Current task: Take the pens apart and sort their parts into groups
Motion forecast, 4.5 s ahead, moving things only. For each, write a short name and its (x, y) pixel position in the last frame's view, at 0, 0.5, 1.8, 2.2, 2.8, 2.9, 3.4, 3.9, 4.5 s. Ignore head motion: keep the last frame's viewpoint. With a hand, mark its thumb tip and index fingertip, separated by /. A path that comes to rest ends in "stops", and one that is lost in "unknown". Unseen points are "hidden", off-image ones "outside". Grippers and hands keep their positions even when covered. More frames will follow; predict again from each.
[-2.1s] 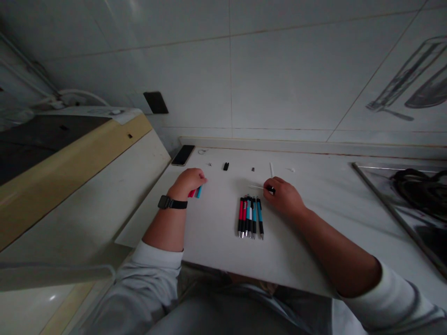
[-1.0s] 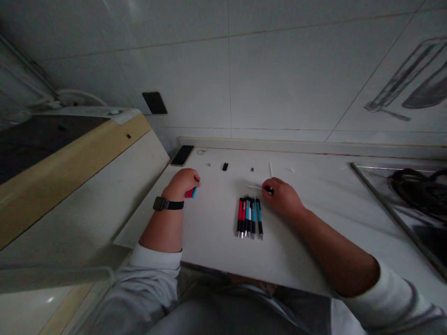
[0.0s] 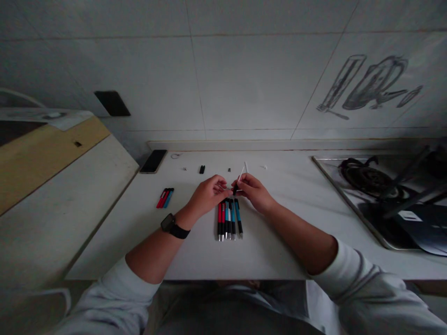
black pen grip: (235, 189) (228, 189) (215, 189) (215, 189) (214, 189) (214, 189) (214, 189) (213, 185) (212, 184)
white pen refill: (240, 174) (241, 180) (253, 172) (248, 169) (249, 168) (249, 168) (248, 168) (248, 168) hidden
small white plastic pen insert: hidden hidden hidden hidden hidden hidden hidden (225, 182) (234, 167)
left hand: (232, 193)/(227, 186) (228, 195)/(232, 188) (222, 190)/(223, 190) (222, 190)/(223, 190) (221, 190)/(221, 190) (221, 190)/(221, 190) (221, 191)/(222, 191) (221, 185)/(221, 185) (218, 185)/(218, 184)
right hand: (238, 182)/(240, 184) (236, 184)/(239, 184) (257, 168)/(256, 165) (253, 170)/(252, 169) (255, 174)/(251, 173) (255, 175)/(251, 173) (254, 175)/(249, 172) (228, 182)/(227, 183) (236, 166)/(235, 168)

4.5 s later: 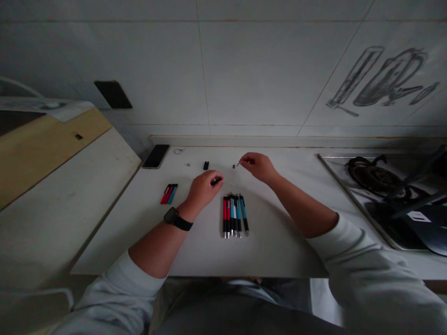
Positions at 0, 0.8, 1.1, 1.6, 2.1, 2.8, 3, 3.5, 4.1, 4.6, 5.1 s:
right hand: (240, 163)/(240, 165) (240, 166)/(237, 165) (239, 166)/(236, 165) (236, 169)/(234, 165) (233, 168)/(232, 165) (227, 168)/(228, 165) (225, 168)/(226, 164) (230, 168)/(229, 165) (235, 167)/(233, 165) (236, 168)/(235, 166) (240, 171)/(237, 165)

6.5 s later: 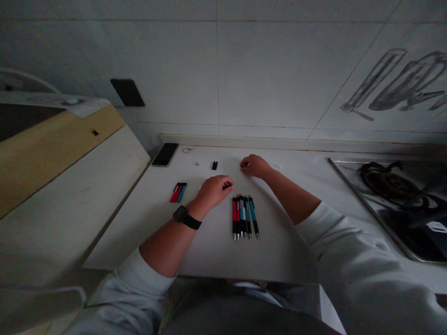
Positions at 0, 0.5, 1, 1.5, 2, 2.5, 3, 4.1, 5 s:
black pen grip: (227, 185) (227, 186) (225, 184) (224, 183) (223, 184) (224, 184) (224, 184) (224, 185) (237, 186)
small white plastic pen insert: (246, 166) (246, 165) (261, 166) (275, 166) (289, 167) (288, 168) (288, 167) (287, 167) (281, 166)
left hand: (232, 189)/(232, 187) (232, 189)/(232, 187) (231, 186)/(231, 184) (230, 186)/(230, 184) (230, 186)/(229, 184) (230, 187)/(230, 185) (230, 187)/(230, 185) (230, 187)/(230, 185) (241, 190)/(242, 181)
right hand: (243, 169)/(241, 167) (243, 169)/(242, 167) (241, 188)/(241, 186) (273, 164)/(271, 163) (287, 167)/(284, 163) (288, 169)/(284, 165) (286, 168)/(282, 164) (285, 169)/(281, 165) (246, 186)/(246, 191)

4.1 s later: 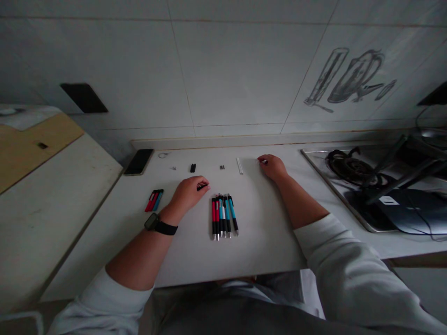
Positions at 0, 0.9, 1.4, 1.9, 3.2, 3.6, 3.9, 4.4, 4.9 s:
black pen grip: (203, 186) (213, 186) (220, 182) (219, 182) (223, 183) stops
silver pen tip: hidden hidden (212, 182) (211, 182) hidden hidden hidden hidden (176, 168)
left hand: (209, 188)/(209, 186) (218, 190)/(219, 180) (211, 182)/(212, 189) (211, 182)/(210, 188) (174, 164)/(178, 165) (177, 168)/(180, 169) (176, 168)/(178, 169) (186, 168)/(189, 161) (223, 192)/(228, 180)
right hand: (262, 164)/(258, 160) (222, 185)/(223, 190) (225, 181)/(227, 189) (224, 184)/(224, 183) (226, 186)/(225, 185) (226, 186)/(224, 185) (226, 187)/(224, 185) (226, 181)/(225, 178) (224, 184)/(225, 173)

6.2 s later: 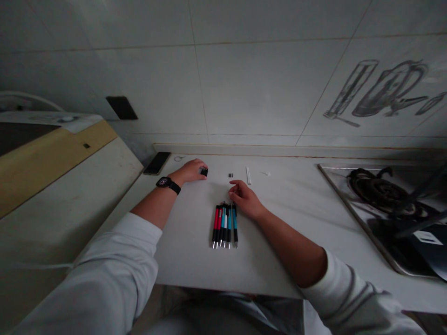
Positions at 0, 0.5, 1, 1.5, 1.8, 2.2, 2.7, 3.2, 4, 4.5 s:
blue pen barrel: (235, 218) (235, 218) (235, 218) (235, 221) (233, 210) (230, 197) (226, 188) (224, 189) stops
black pen grip with refill: (235, 235) (235, 235) (235, 235) (235, 236) (250, 234) (246, 214) (242, 190) (238, 191) stops
left hand: (205, 178)/(208, 170) (204, 179)/(207, 170) (210, 168)/(212, 162) (224, 190)/(226, 189) (226, 194)/(229, 192) (228, 198)/(230, 195) (217, 188)/(218, 185) (221, 191)/(222, 188) (220, 190)/(221, 187) (218, 189)/(218, 186)
right hand: (230, 194)/(230, 184) (230, 194)/(230, 185) (233, 192)/(231, 186) (236, 210)/(235, 204) (242, 207)/(240, 202) (233, 199)/(230, 195) (239, 192)/(236, 190) (238, 190)/(237, 197) (238, 190)/(236, 193) (239, 190)/(237, 192)

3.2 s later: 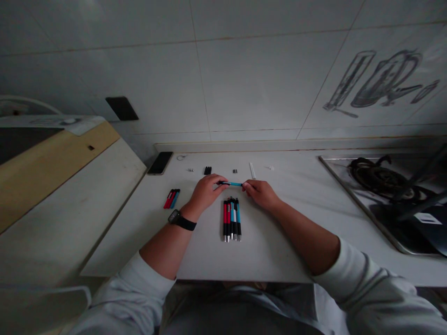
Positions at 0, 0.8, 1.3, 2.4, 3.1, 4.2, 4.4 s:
blue pen barrel: (231, 184) (230, 184) (229, 183) (231, 185) (231, 185) (219, 181) (197, 180)
left hand: (228, 187)/(228, 183) (226, 186)/(227, 182) (224, 185)/(224, 182) (226, 186)/(225, 184) (226, 185)/(225, 183) (213, 177)/(211, 175) (197, 170)/(197, 170)

